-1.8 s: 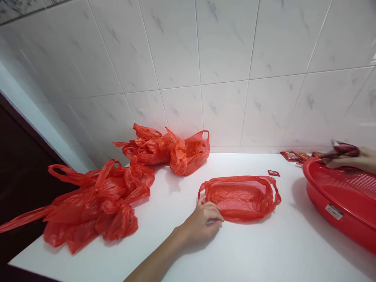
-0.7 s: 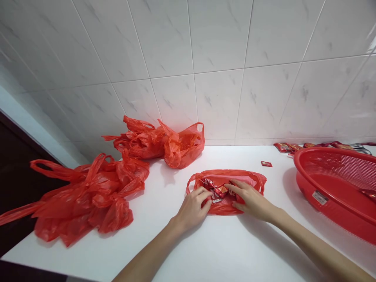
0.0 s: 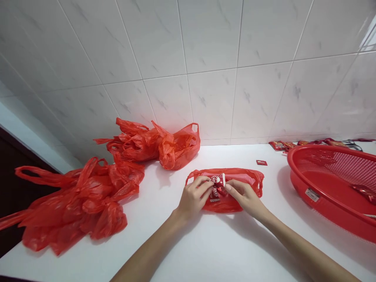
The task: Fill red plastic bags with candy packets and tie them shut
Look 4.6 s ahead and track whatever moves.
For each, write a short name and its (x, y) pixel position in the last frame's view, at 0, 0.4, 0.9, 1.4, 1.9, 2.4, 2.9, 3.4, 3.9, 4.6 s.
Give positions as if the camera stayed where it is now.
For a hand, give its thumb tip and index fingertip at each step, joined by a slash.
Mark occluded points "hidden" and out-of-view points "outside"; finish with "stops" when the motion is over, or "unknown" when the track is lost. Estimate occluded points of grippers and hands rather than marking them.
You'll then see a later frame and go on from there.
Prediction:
red and white candy packet: (218, 183) (220, 186) (220, 189) (222, 190) (218, 196) (218, 192) (218, 191) (222, 198) (219, 191) (218, 195)
left hand: (208, 187)/(215, 185) (215, 188)/(208, 175) (220, 196)/(219, 188) (220, 197)/(220, 190) (218, 189)/(217, 197) (221, 197)/(220, 192) (222, 197)/(216, 188) (224, 198)/(224, 198) (221, 192)/(223, 196) (215, 188)/(213, 192)
right hand: (224, 185)/(222, 192) (224, 188)/(223, 194) (226, 192)/(227, 200) (228, 191)/(231, 194) (224, 195)/(230, 200) (225, 194)/(233, 204) (225, 193)/(227, 198) (226, 193)/(230, 197) (227, 189)/(228, 196) (223, 196)/(226, 201)

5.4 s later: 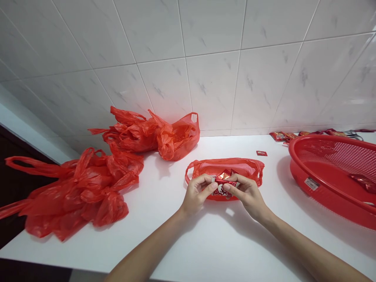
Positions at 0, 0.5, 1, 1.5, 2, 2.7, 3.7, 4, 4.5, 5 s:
red and white candy packet: (222, 188) (221, 192) (221, 192) (222, 190) (223, 188) (223, 178) (223, 183) stops
left hand: (219, 183)/(216, 189) (221, 183)/(220, 188) (221, 184)/(221, 186) (220, 183)/(219, 183) (220, 180)/(220, 185) (220, 182)/(219, 177) (220, 189)/(221, 183) (222, 192)/(216, 174) (218, 185)/(216, 177) (219, 187)/(219, 178)
right hand: (224, 185)/(224, 188) (222, 187)/(224, 192) (223, 187)/(224, 192) (226, 184)/(223, 188) (227, 180)/(226, 187) (226, 181)/(226, 192) (226, 186)/(230, 200) (226, 183)/(232, 196) (226, 185)/(223, 174) (227, 182)/(224, 176)

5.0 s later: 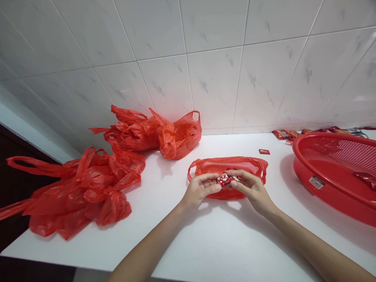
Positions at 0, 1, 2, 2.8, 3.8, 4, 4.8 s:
red plastic bag: (228, 176) (227, 177) (221, 189) (223, 172) (223, 170) (222, 165) (224, 172)
left hand: (223, 185)/(222, 176) (198, 178)/(199, 169) (227, 117)/(219, 110) (214, 105)/(208, 99) (204, 154)/(200, 147) (199, 148)/(195, 146) (208, 148)/(202, 150)
right hand: (230, 180)/(227, 175) (254, 170)/(256, 155) (240, 100)/(232, 97) (239, 139)/(234, 143) (243, 151)/(242, 148) (246, 142)/(247, 144) (242, 146)/(242, 145)

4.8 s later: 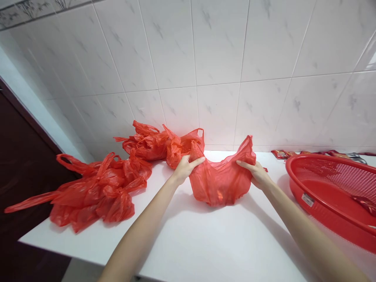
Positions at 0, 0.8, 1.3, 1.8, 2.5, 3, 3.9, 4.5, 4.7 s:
red plastic bag: (220, 181) (227, 172) (226, 173) (230, 171) (226, 177) (226, 174) (236, 198) (235, 190) (234, 191)
left hand: (207, 158)/(203, 161) (205, 172)/(204, 172) (201, 188)/(200, 177) (200, 180)/(202, 178) (212, 156)/(209, 159) (202, 139)/(202, 140) (241, 148)/(227, 157) (238, 156)/(218, 164) (235, 155)/(224, 167)
right hand: (237, 159)/(237, 159) (244, 158)/(247, 159) (243, 159)/(247, 159) (248, 157)/(252, 158) (248, 153)/(248, 156) (251, 146)/(247, 150) (234, 160)/(241, 167) (237, 168)/(231, 169) (238, 169)/(232, 168)

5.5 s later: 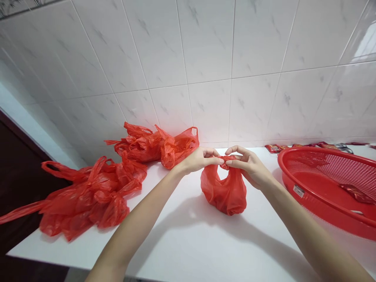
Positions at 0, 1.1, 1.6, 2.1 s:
red plastic bag: (224, 190) (209, 176) (217, 184) (224, 194)
left hand: (225, 161)/(221, 165) (196, 162)/(191, 167) (230, 157)/(230, 150) (221, 149)/(223, 151)
right hand: (227, 162)/(228, 155) (238, 152)/(242, 156) (229, 156)/(229, 154) (213, 180)/(212, 178)

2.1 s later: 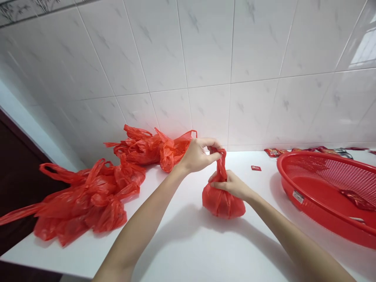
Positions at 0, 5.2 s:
red plastic bag: (223, 199) (107, 177)

